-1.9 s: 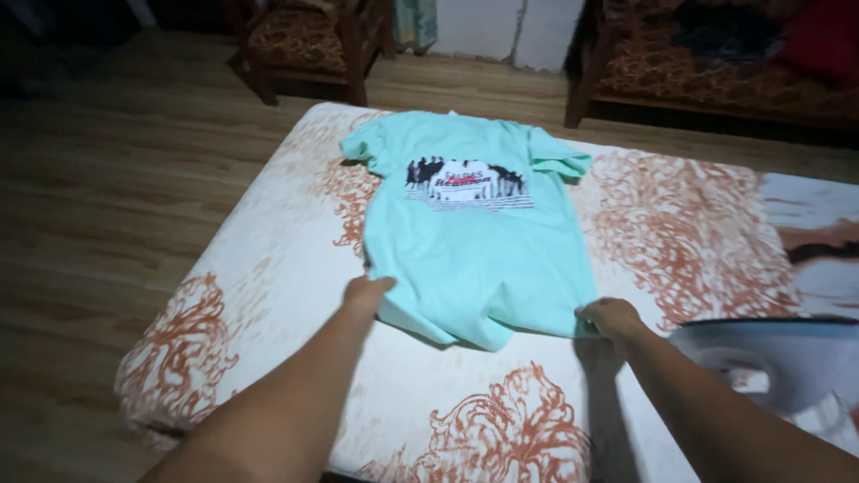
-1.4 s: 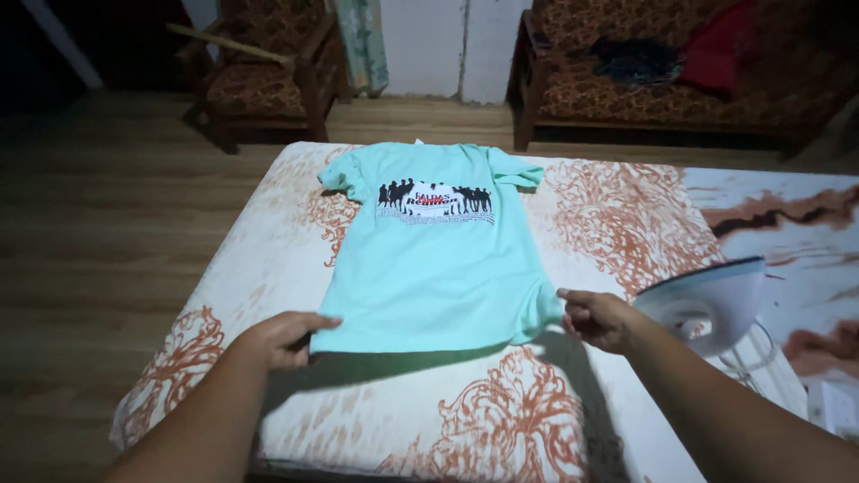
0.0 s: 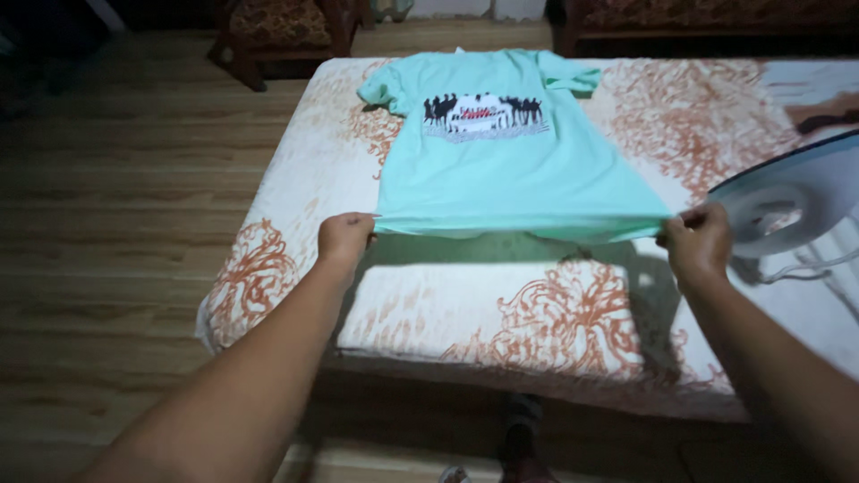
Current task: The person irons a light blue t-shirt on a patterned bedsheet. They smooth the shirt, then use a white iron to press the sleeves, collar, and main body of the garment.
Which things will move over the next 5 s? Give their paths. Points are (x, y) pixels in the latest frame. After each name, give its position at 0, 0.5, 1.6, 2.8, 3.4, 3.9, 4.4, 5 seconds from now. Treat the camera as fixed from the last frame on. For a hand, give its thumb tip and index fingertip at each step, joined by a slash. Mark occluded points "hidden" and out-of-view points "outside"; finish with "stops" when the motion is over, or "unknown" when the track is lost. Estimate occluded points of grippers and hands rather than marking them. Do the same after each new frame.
light blue printed t-shirt: (489, 148) (507, 157) (491, 153) (498, 145) (501, 173) (507, 188) stops
left hand: (373, 220)/(379, 224) (390, 180)/(379, 172) (367, 138)/(382, 147) (330, 220)/(351, 201) (349, 281)/(351, 276) (349, 316)/(354, 308) (374, 299)/(371, 296) (398, 282)/(396, 280)
right hand: (671, 222)/(682, 220) (720, 188)/(725, 174) (650, 132)/(634, 143) (686, 236)/(672, 223) (674, 314)/(669, 298) (703, 338)/(690, 331) (582, 327)/(587, 323) (625, 372)/(626, 372)

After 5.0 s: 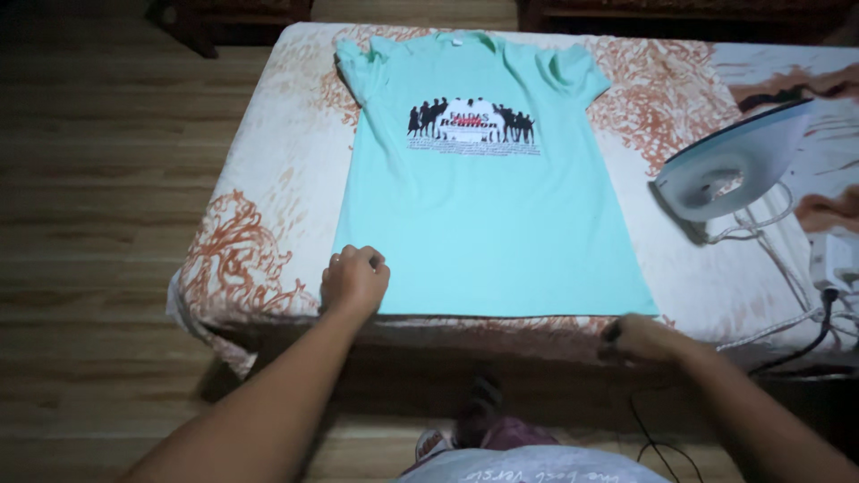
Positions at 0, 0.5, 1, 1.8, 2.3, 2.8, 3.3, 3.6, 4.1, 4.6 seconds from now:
light blue printed t-shirt: (476, 169) (476, 169) (476, 169) (489, 174) (492, 187) (509, 205) (496, 197) (488, 191) (474, 197) (481, 181)
left hand: (380, 268)/(378, 265) (413, 195)/(410, 180) (384, 132)/(366, 116) (340, 59)/(331, 56) (326, 56)/(312, 68) (326, 50)/(323, 44) (326, 64)/(316, 43) (357, 46)/(350, 25) (478, 67)/(482, 44) (545, 49)/(551, 43)
right hand: (599, 343)/(599, 343) (598, 218)/(593, 205) (523, 181)/(529, 156) (408, 100)/(412, 77) (426, 52)/(439, 49) (448, 48)/(458, 45) (458, 51)/(464, 44) (524, 60)/(526, 55) (595, 87)/(618, 72) (621, 81)/(635, 87)

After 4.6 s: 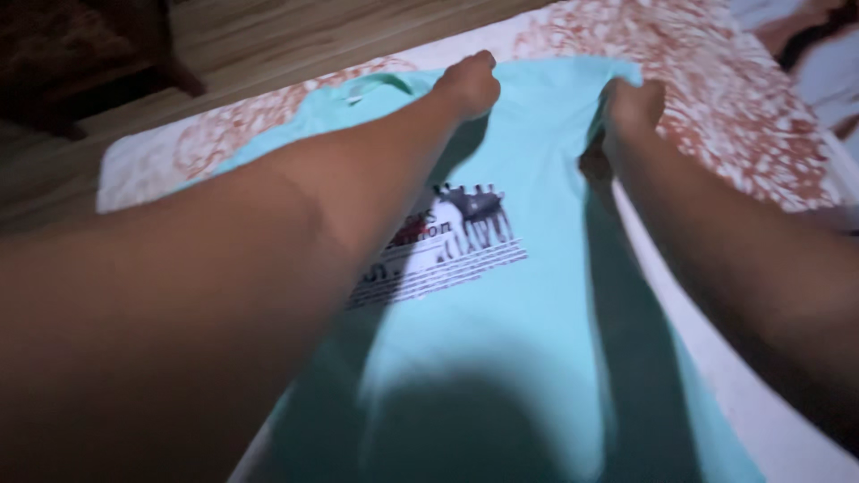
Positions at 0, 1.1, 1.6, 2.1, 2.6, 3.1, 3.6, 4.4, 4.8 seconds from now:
white electric iron: (849, 273) (849, 273) outside (812, 267) (796, 312) (786, 308) (711, 297) (426, 429) (383, 345)
left hand: (486, 82)/(491, 63) (594, 113)/(601, 76) (748, 280)/(751, 266) (809, 282)/(827, 262) (764, 294)/(797, 289) (782, 301)/(791, 274) (682, 261)/(678, 231) (275, 414)/(251, 417) (255, 366)/(235, 353)
right hand: (611, 89)/(631, 88) (632, 175)/(638, 157) (826, 312)/outside outside (813, 322)/(844, 285) (806, 319)/(846, 281) (723, 257)/(737, 259) (396, 410)/(417, 398) (338, 320)/(371, 316)

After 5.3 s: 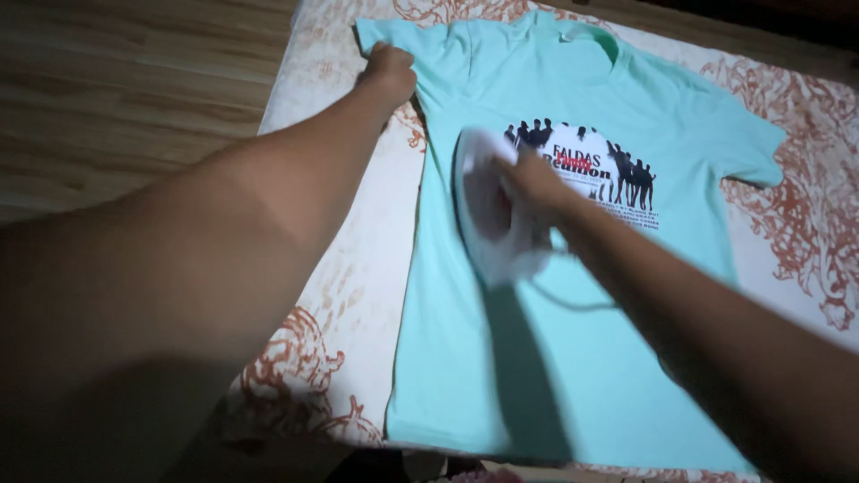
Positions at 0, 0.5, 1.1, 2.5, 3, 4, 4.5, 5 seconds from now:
white electric iron: (497, 208) (480, 235) (478, 206) (465, 194) (468, 283) (524, 327) (518, 204) (511, 244)
left hand: (405, 71)/(408, 59) (411, 79)/(402, 55) (408, 395)/(386, 390) (387, 452)/(388, 432) (375, 427)/(378, 426) (412, 350)/(407, 309) (425, 188)/(407, 166) (427, 92)/(415, 96)
right hand: (496, 163)/(505, 181) (475, 187)/(486, 206) (465, 151)/(474, 177) (454, 136)/(468, 166) (457, 235)/(471, 260) (519, 273)/(533, 298) (519, 155)/(529, 181) (508, 190)/(515, 205)

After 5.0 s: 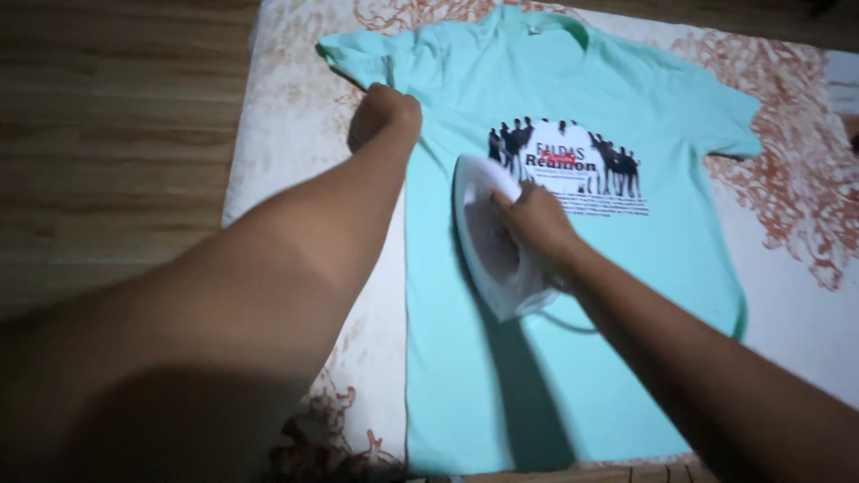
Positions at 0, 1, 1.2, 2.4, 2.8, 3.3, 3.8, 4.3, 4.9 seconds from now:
light blue printed t-shirt: (566, 231) (566, 227) (555, 225) (560, 224) (577, 230) (567, 219) (550, 199) stops
white electric iron: (502, 241) (485, 265) (475, 264) (496, 201) (496, 201) (496, 201) (489, 176) (458, 114) (417, 102)
left hand: (401, 101)/(388, 105) (400, 70)/(383, 93) (397, 87)/(379, 97) (346, 63)/(332, 30) (340, 50)/(333, 8) (338, 52)/(314, 16) (346, 72)/(330, 70) (333, 61)/(324, 59) (292, 64)/(287, 80)
right hand: (493, 191)/(501, 203) (474, 221)/(480, 234) (466, 220)/(476, 235) (502, 106)/(501, 87) (516, 9)/outside (515, 33)/(525, 15) (473, 140)/(487, 115) (436, 96)/(421, 66) (384, 91)/(368, 59)

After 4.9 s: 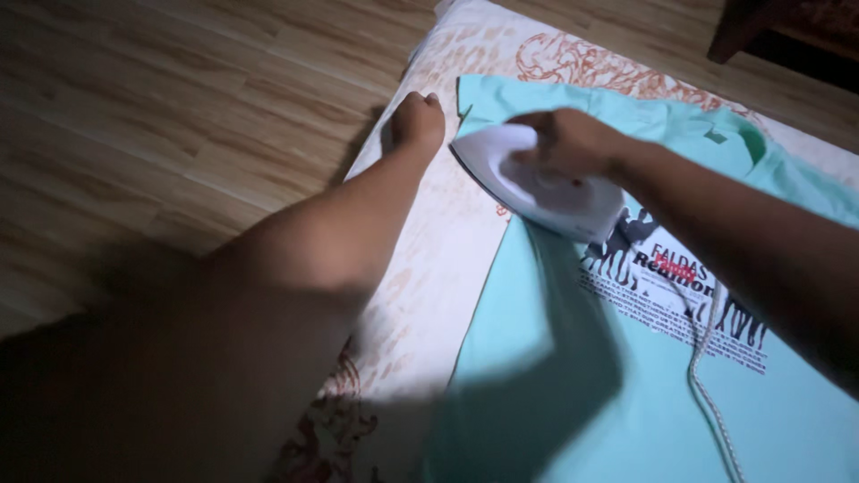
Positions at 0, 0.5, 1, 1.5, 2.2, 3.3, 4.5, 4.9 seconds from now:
white electric iron: (545, 182) (627, 227) (589, 113) (578, 194) (519, 99) (608, 165) (628, 173) (635, 272)
left hand: (433, 92)/(422, 104) (468, 57)/(455, 58) (497, 110)/(477, 71) (481, 135)/(472, 88) (459, 157)/(435, 104) (480, 132)/(459, 103) (493, 131)/(494, 83) (475, 118)/(485, 76)
right hand: (515, 163)/(511, 121) (614, 183)/(624, 159) (571, 70)/(589, 69) (554, 158)/(561, 124) (492, 66)/(513, 60) (604, 121)/(624, 121) (618, 125)/(648, 111) (628, 225)/(647, 205)

